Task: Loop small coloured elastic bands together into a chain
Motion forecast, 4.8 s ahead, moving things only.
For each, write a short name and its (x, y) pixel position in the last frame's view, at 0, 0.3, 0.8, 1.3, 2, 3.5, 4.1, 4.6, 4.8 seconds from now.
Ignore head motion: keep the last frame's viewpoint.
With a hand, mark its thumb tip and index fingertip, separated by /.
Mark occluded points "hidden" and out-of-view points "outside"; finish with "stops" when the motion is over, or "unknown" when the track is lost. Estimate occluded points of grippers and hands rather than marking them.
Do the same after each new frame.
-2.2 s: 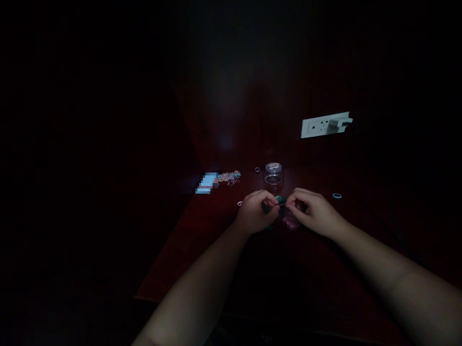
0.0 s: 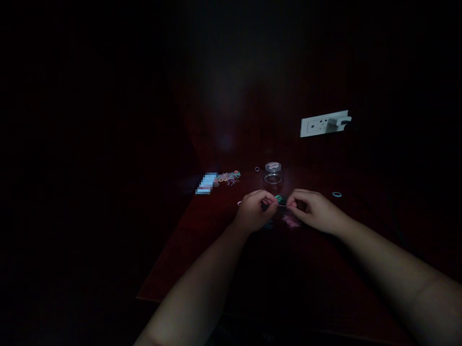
small pink elastic band: (282, 205) (290, 210) hidden hidden hidden hidden hidden hidden hidden
purple hair tie: hidden hidden hidden hidden hidden (281, 201) (300, 197) hidden hidden
left hand: (276, 203)/(276, 204) (275, 203)/(276, 204) (276, 204)/(276, 205) (270, 199)/(270, 200) (225, 194)/(227, 189) (275, 205)/(278, 204) stops
right hand: (290, 208)/(291, 210) (293, 211)/(293, 214) (294, 213)/(296, 217) (294, 213)/(296, 217) (294, 214)/(296, 218) (289, 202)/(285, 205) (304, 192)/(301, 192) (295, 203)/(289, 202) (295, 200)/(290, 200)

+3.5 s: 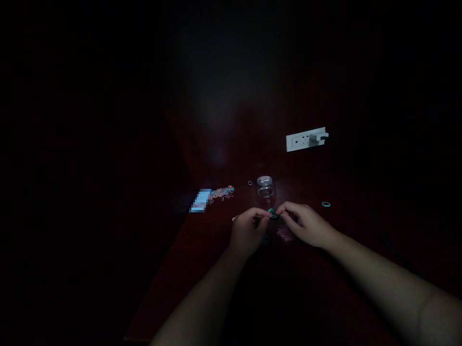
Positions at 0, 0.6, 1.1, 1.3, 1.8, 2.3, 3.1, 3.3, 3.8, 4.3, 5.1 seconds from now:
purple hair tie: (274, 214) (291, 209) hidden hidden hidden hidden hidden hidden hidden hidden hidden
left hand: (267, 219)/(271, 218) (265, 219)/(267, 218) (265, 219)/(267, 218) (266, 219)/(268, 219) (271, 223)/(273, 222) (271, 226)/(273, 219) (272, 224)/(274, 223) (271, 224)/(273, 222) (271, 224)/(273, 222) (272, 225)/(274, 223) (271, 226)/(272, 227)
right hand: (280, 215)/(277, 218) (295, 204)/(292, 204) (288, 215)/(281, 214) (287, 213)/(282, 213) (277, 223)/(279, 228) (277, 221)/(280, 227) (276, 225)/(279, 228) stops

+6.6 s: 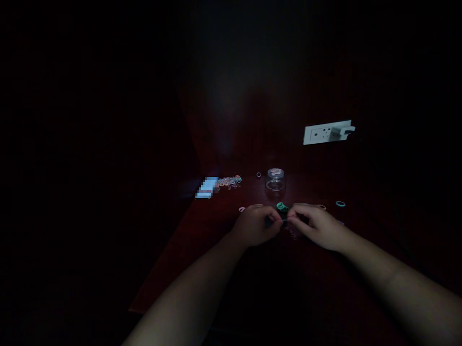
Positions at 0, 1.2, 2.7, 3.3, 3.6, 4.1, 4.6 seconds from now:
left hand: (280, 222)/(280, 224) (278, 219)/(278, 220) (260, 229)/(263, 230) (234, 201)/(234, 196) (236, 198)/(233, 191) (235, 193)/(233, 189) (230, 191)/(229, 190)

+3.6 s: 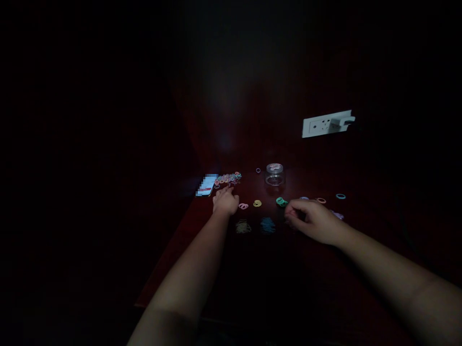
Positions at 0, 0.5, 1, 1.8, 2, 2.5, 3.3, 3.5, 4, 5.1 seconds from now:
left hand: (236, 194)/(233, 188) (235, 190)/(232, 185) (230, 188)/(229, 187) (278, 211)/(279, 209) (278, 212)/(278, 208) (278, 213)/(279, 211) (278, 218)/(278, 218) stops
right hand: (287, 216)/(290, 221) (286, 217)/(289, 221) (289, 207)/(290, 213) (285, 211)/(283, 211) (287, 210)/(286, 214) (286, 210)/(286, 214) (286, 215)/(285, 216) (286, 215)/(286, 219) stops

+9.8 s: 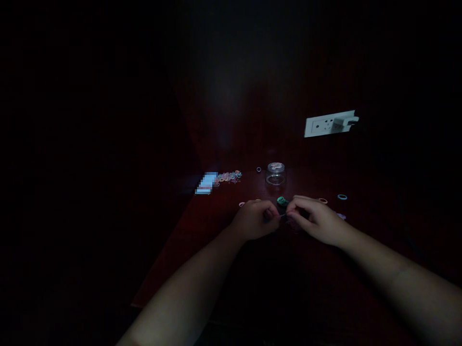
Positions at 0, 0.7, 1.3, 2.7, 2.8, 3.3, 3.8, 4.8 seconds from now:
small lilac elastic band: (283, 215) (290, 208) (335, 210) hidden hidden hidden hidden hidden
left hand: (277, 220)/(277, 219) (271, 216)/(271, 216) (265, 209)/(266, 210) (225, 193)/(228, 190) (228, 194)/(231, 190) (239, 190)/(239, 184) (234, 190)/(235, 184) (284, 197)/(285, 196)
right hand: (289, 214)/(290, 218) (295, 205)/(295, 209) (338, 208)/(340, 210) (337, 202)/(337, 206) (305, 224)/(307, 228) (263, 242)/(264, 246) (279, 210)/(285, 219) (296, 203)/(294, 194)

